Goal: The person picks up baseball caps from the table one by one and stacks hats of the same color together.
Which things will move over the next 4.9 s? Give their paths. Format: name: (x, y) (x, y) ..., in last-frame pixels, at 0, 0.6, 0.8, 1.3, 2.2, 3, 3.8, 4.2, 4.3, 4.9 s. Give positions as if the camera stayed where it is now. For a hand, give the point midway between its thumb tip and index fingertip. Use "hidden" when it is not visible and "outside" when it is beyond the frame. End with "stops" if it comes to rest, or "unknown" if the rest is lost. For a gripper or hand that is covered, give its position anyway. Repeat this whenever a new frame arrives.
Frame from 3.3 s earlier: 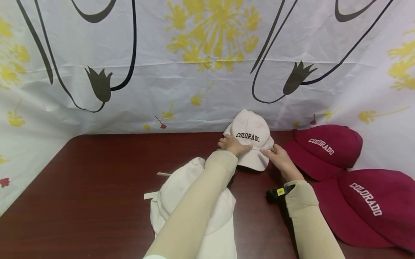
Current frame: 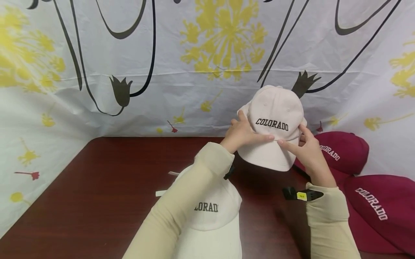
white Colorado baseball cap: (272, 125) (268, 125) (268, 125) (264, 127) (251, 131) (244, 136) (226, 144) (216, 148) (214, 149) (209, 159)
left hand: (260, 123) (255, 123) (255, 123) (249, 127) (237, 131) (229, 138) (213, 146) (202, 150) (200, 150) (193, 157)
right hand: (293, 130) (289, 130) (290, 130) (286, 131) (274, 135) (267, 141) (250, 148) (238, 151) (236, 152) (230, 163)

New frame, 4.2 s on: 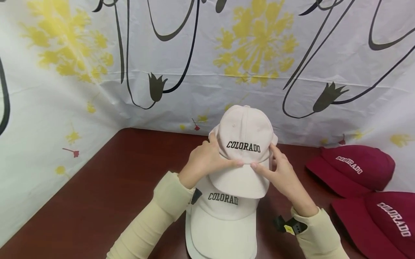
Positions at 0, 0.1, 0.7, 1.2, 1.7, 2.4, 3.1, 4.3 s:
white Colorado baseball cap: (243, 146) (241, 147) (235, 156) (231, 163) (228, 171) (223, 181) (223, 189) (222, 196)
left hand: (230, 147) (228, 147) (222, 152) (216, 160) (213, 169) (207, 181) (207, 188) (207, 196)
right hand: (264, 151) (262, 152) (256, 161) (254, 167) (252, 174) (249, 184) (245, 192) (246, 202)

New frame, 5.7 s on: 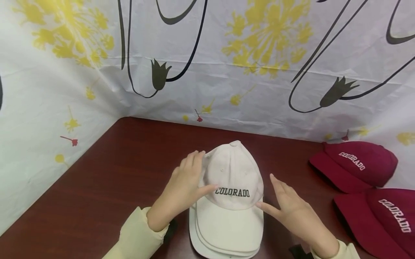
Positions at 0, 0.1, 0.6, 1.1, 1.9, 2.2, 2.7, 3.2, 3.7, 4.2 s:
maroon Colorado baseball cap: (385, 221) (385, 221) (385, 221) (385, 221) (385, 221) (385, 221) (385, 221) (385, 221) (385, 221) (396, 219)
left hand: (215, 169) (221, 168) (250, 168) (277, 174) (330, 185) (336, 186) (344, 189) (347, 192) (353, 204) (358, 208)
right hand: (268, 189) (272, 190) (302, 197) (318, 200) (360, 197) (378, 201) (413, 214) outside outside outside

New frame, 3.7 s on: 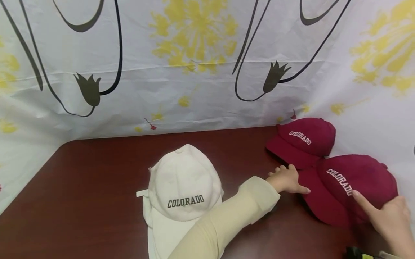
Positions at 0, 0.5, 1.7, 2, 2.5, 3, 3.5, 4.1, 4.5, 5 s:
maroon Colorado baseball cap: (346, 187) (344, 186) (341, 181) (335, 181) (317, 183) (299, 185) (281, 189) (267, 195) (263, 197) (264, 197)
left hand: (305, 182) (309, 184) (310, 181) (305, 185) (291, 178) (275, 182) (262, 190) (252, 217) (251, 219) (255, 216)
right hand: (380, 194) (368, 190) (374, 180) (365, 178) (344, 177) (323, 175) (303, 175) (285, 175) (282, 177) (286, 174)

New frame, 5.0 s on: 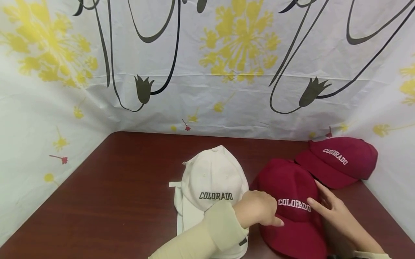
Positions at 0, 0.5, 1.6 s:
left hand: (280, 223) (288, 198) (312, 171)
right hand: (316, 188) (320, 189) (347, 179)

